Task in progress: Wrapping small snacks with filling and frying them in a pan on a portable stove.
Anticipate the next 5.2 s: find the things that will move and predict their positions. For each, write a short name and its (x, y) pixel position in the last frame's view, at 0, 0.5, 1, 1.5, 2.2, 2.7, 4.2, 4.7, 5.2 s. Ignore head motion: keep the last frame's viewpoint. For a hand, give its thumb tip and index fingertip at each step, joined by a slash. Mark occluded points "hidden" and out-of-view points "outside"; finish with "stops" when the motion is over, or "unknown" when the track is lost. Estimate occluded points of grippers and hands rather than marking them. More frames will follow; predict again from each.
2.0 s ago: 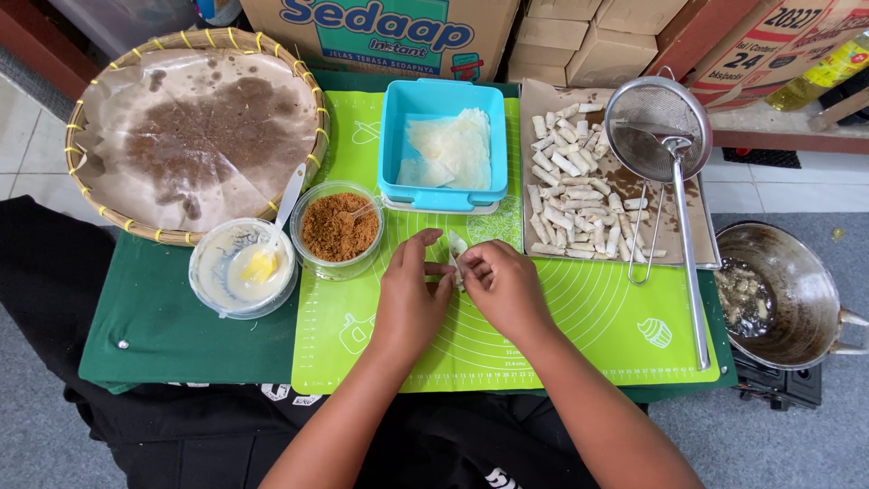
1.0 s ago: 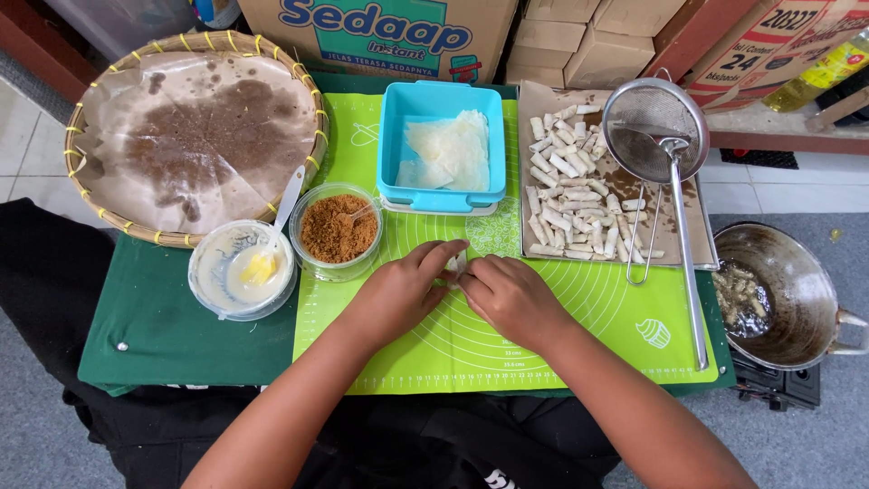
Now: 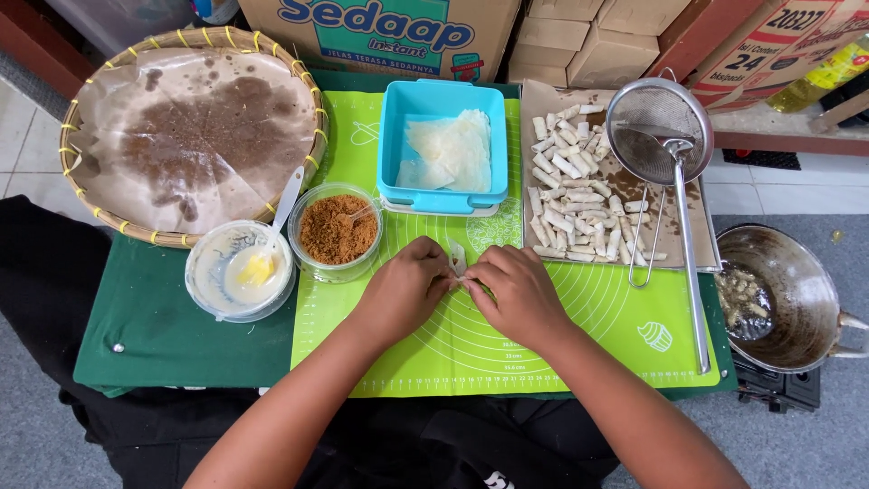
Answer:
left hand: (445, 285)/(443, 280) (449, 280)/(442, 280) (443, 270)/(439, 263) (443, 278)/(441, 273) (447, 273)/(441, 273) (454, 271)/(440, 271) (445, 272)/(441, 271) (447, 273)/(438, 272) (446, 263)/(438, 265)
right hand: (468, 284)/(470, 279) (467, 282)/(466, 272) (462, 285)/(464, 278) (463, 276)/(463, 271) (463, 272)/(464, 271) (468, 271)/(465, 266) (461, 275)/(465, 268) (463, 271)/(467, 269) (460, 267)/(460, 259)

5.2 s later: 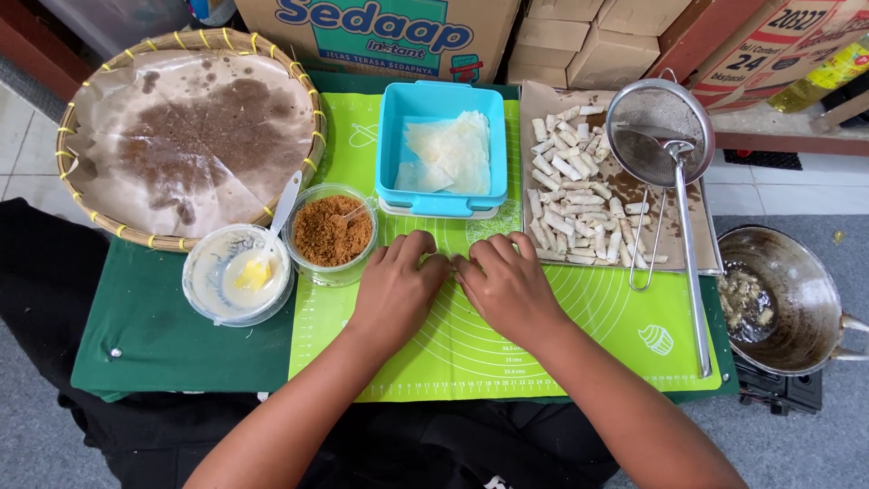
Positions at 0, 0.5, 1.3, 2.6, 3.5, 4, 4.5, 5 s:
small white rolled snack: (452, 268) (451, 264) (465, 269) (467, 273) (478, 265) (477, 262) (495, 251) (477, 265)
left hand: (445, 266)/(436, 268) (443, 270)/(440, 260) (469, 283)/(463, 262) (466, 273)/(473, 257) (465, 277)/(464, 254) (446, 281)/(469, 261) (446, 270)/(465, 251) (461, 272)/(462, 264)
right hand: (459, 270)/(459, 262) (457, 264)/(455, 254) (476, 272)/(464, 280) (474, 278)/(462, 284) (476, 271)/(472, 259) (480, 266)/(474, 255) (497, 258)/(489, 251) (479, 270)/(471, 264)

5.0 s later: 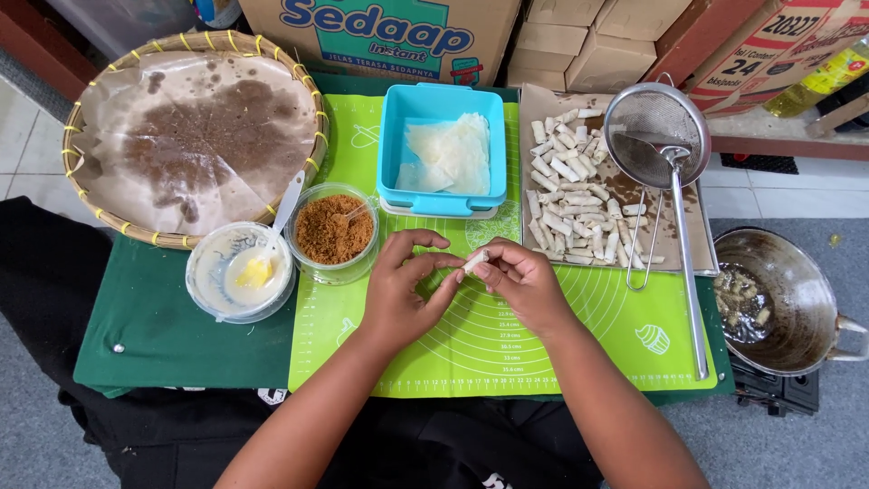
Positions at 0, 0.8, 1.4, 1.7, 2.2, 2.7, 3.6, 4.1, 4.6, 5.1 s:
small white rolled snack: (475, 262) (473, 263) (473, 263) (473, 266) (507, 242) (606, 201) (613, 202) hidden hidden hidden
triangular pastry wrapper: hidden hidden hidden hidden hidden hidden hidden hidden (435, 175) (460, 169)
left hand: (459, 269)/(460, 261) (452, 269)/(454, 269) (463, 277)/(456, 268) (462, 274)/(458, 268) (489, 293)/(484, 241) (551, 246)/(526, 216) (536, 264)/(519, 227) (415, 205)/(422, 184) (402, 215)/(416, 193) (416, 212)/(419, 186)
right hand: (477, 268)/(470, 261) (471, 270)/(467, 263) (469, 266)/(466, 264) (471, 265)/(467, 260) (518, 245)/(507, 232) (620, 206)/(616, 180) (620, 204)/(614, 191) (497, 178)/(486, 171) (437, 179)/(441, 181) (474, 171)/(473, 165)

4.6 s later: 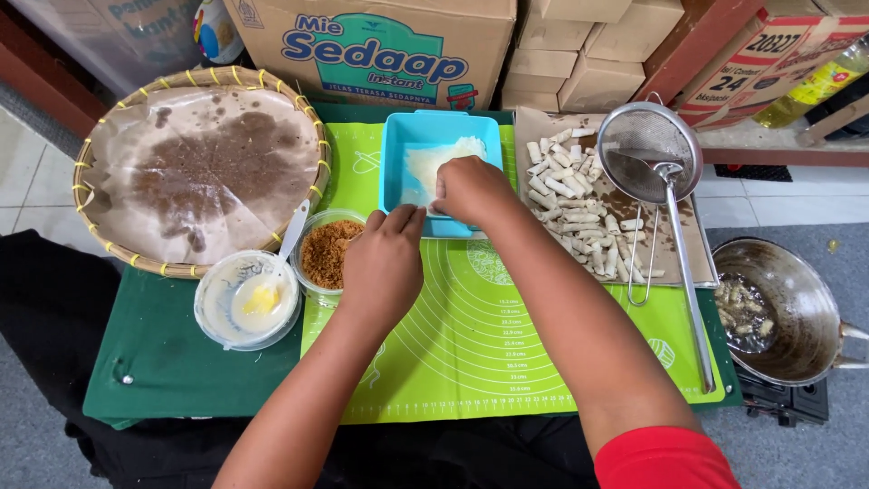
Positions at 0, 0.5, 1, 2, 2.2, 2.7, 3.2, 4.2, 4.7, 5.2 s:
triangular pastry wrapper: (437, 198) (462, 195) (461, 251) (434, 322) stops
small clear plastic spoon: (358, 240) (358, 240) (358, 240) (358, 240) (358, 240) (366, 239) (356, 248) (361, 263) (369, 251) (387, 245)
left hand: (407, 239)/(419, 217) (420, 236)/(422, 210) (448, 263)/(451, 265) (381, 309)/(375, 287) (350, 296)/(337, 273) (330, 291)/(298, 272) (333, 292)/(291, 264) stops
right hand: (439, 201)/(442, 203) (475, 194)/(474, 188) (472, 282)/(474, 270) (457, 282)/(452, 285) (420, 259)/(415, 248) (386, 236)/(382, 225) (381, 242)/(383, 253) (381, 257)/(387, 270) (400, 244)/(395, 254) (419, 241)/(416, 252)

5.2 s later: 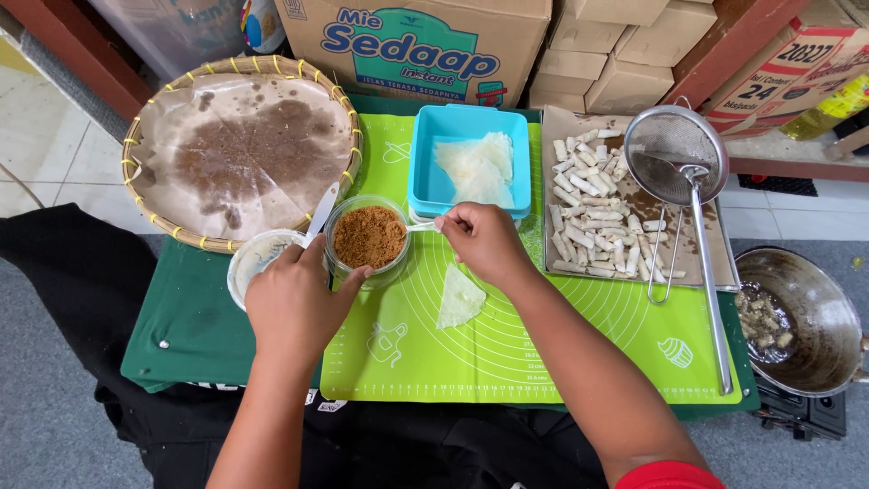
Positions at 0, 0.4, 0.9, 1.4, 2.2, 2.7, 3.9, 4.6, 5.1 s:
triangular pastry wrapper: (459, 299) (459, 299) (459, 299) (459, 299) (472, 275) stops
small clear plastic spoon: (414, 228) (421, 226) (422, 225) (460, 240) (496, 270) (496, 275) (496, 272) (513, 269) (509, 268)
left hand: (365, 270)/(320, 241) (366, 272)/(321, 241) (365, 271)/(322, 240) (418, 293)/(405, 268) (460, 304)/(449, 282) (461, 302)/(450, 278) (466, 305)/(456, 275) stops
right hand: (445, 226)/(442, 236) (454, 223)/(447, 231) (454, 221)/(448, 231) (495, 240)/(488, 245) (527, 272)/(522, 274) (526, 272)/(520, 274) (526, 270)/(518, 272) (547, 274)/(540, 276) (543, 271)/(535, 275)

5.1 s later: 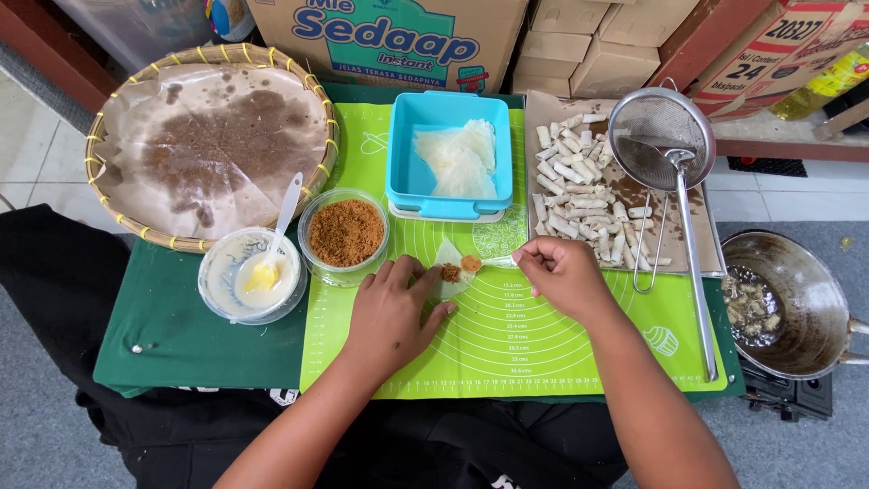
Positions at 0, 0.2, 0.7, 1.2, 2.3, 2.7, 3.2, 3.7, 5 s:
small clear plastic spoon: (492, 261) (489, 261) (403, 218) (364, 232) (376, 228) stops
metal mesh strainer: (661, 140) (661, 140) (661, 140) (661, 140) (700, 137) (703, 137) (733, 143) (854, 243) (791, 263)
long metal spatula: (690, 240) (690, 240) (690, 240) (690, 240) (713, 219) (733, 216) (854, 246) outside outside
left hand: (447, 304)/(437, 273) (446, 303)/(436, 272) (366, 258)/(341, 220) (368, 263)/(338, 222) (674, 252)/(650, 246) (688, 234)/(656, 232) (693, 229)/(675, 224) (758, 308)/(757, 303) (743, 321)/(725, 305)
right hand: (526, 263)/(517, 267) (524, 263)/(516, 265) (434, 218)/(429, 223) (384, 231)/(396, 242) (704, 279)/(721, 268) (740, 275)/(754, 264) (854, 308)/(863, 291) outside outside

